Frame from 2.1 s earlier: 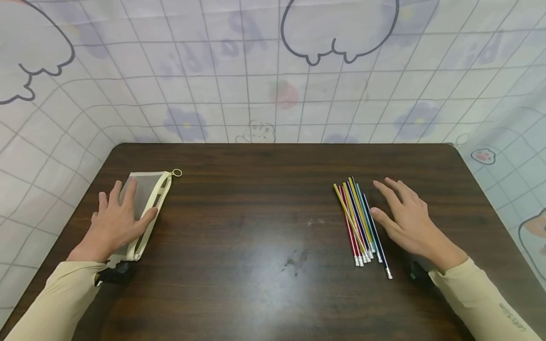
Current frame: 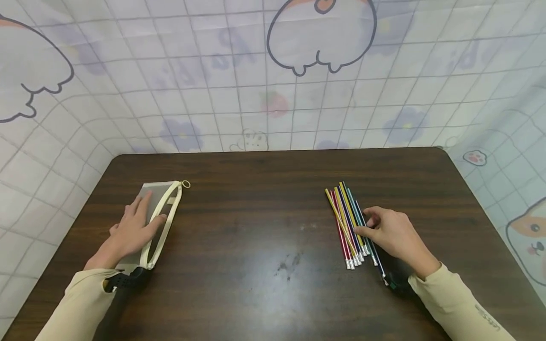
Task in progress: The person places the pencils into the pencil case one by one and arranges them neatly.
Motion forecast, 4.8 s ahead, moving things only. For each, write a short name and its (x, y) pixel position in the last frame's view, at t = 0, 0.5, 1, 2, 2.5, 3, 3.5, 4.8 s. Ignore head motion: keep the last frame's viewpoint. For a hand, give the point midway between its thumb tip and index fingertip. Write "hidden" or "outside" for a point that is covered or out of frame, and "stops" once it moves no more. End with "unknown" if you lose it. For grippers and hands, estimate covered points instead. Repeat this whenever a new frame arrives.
mesh pencil case with cream zipper: (152, 224) (159, 228) (165, 227) (180, 230) (184, 232) (189, 234) hidden (194, 234)
dark blue pencil: (371, 242) (375, 250) (376, 243) (366, 247) (346, 247) (307, 240) (278, 238) (237, 232)
left hand: (162, 199) (166, 201) (171, 200) (189, 204) (196, 206) (201, 207) unknown
right hand: (353, 220) (354, 226) (359, 217) (350, 214) (330, 216) (300, 211) (277, 212) (239, 208)

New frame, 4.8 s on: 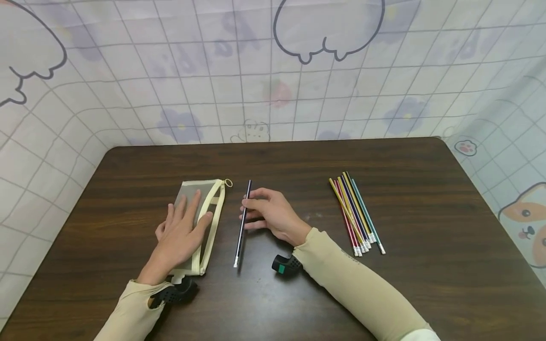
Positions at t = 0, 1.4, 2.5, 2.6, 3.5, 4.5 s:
dark blue pencil: (243, 224) (220, 224) (219, 227) (219, 227) (219, 232) hidden
right hand: (244, 200) (227, 200) (222, 208) (222, 208) (220, 214) (222, 216)

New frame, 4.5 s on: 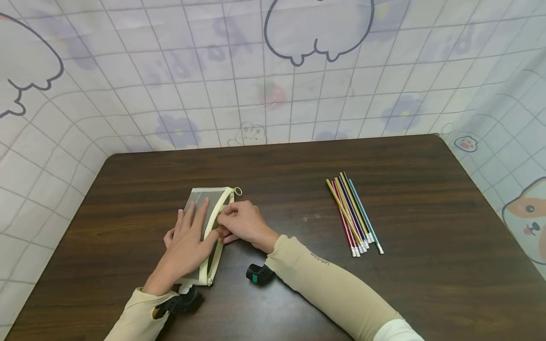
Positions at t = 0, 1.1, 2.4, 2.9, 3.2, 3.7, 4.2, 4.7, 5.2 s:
right hand: (219, 219) (284, 184) (340, 177) (349, 184) (354, 186) (354, 194) (352, 199) (353, 194) (357, 186)

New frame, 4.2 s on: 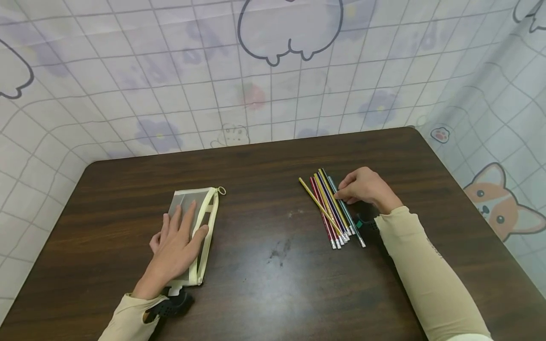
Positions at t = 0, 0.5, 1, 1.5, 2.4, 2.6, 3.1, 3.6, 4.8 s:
teal pencil: (346, 211) (347, 207) (349, 202) (342, 201) (313, 206) (305, 209) (280, 211) (252, 215) (214, 219)
right hand: (333, 193) (334, 189) (338, 181) (330, 179) (308, 182) (301, 184) (280, 188) (257, 189) (225, 194)

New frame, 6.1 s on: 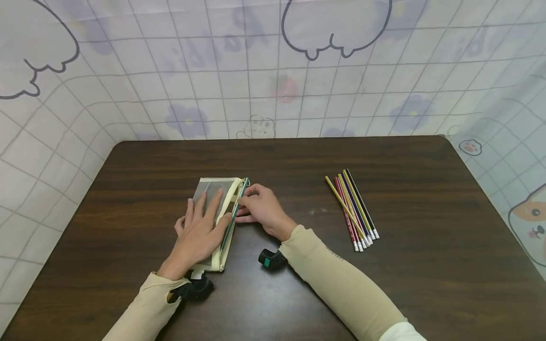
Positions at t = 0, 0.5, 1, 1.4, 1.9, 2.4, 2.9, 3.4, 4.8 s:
right hand: (240, 197) (235, 204) (234, 206) (240, 198) (269, 182) (293, 172) (321, 171) (341, 174) (351, 192)

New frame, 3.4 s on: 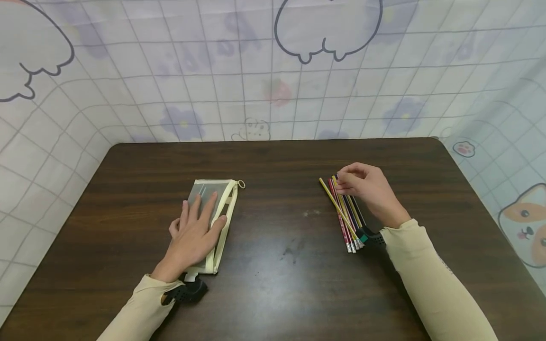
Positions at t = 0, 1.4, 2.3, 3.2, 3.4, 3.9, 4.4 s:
black pencil: (355, 205) (355, 205) (355, 205) (359, 201) (358, 201) (352, 201) (341, 200)
right hand: (334, 176) (344, 193) (345, 193) (348, 185) (348, 185) (343, 184) (335, 185)

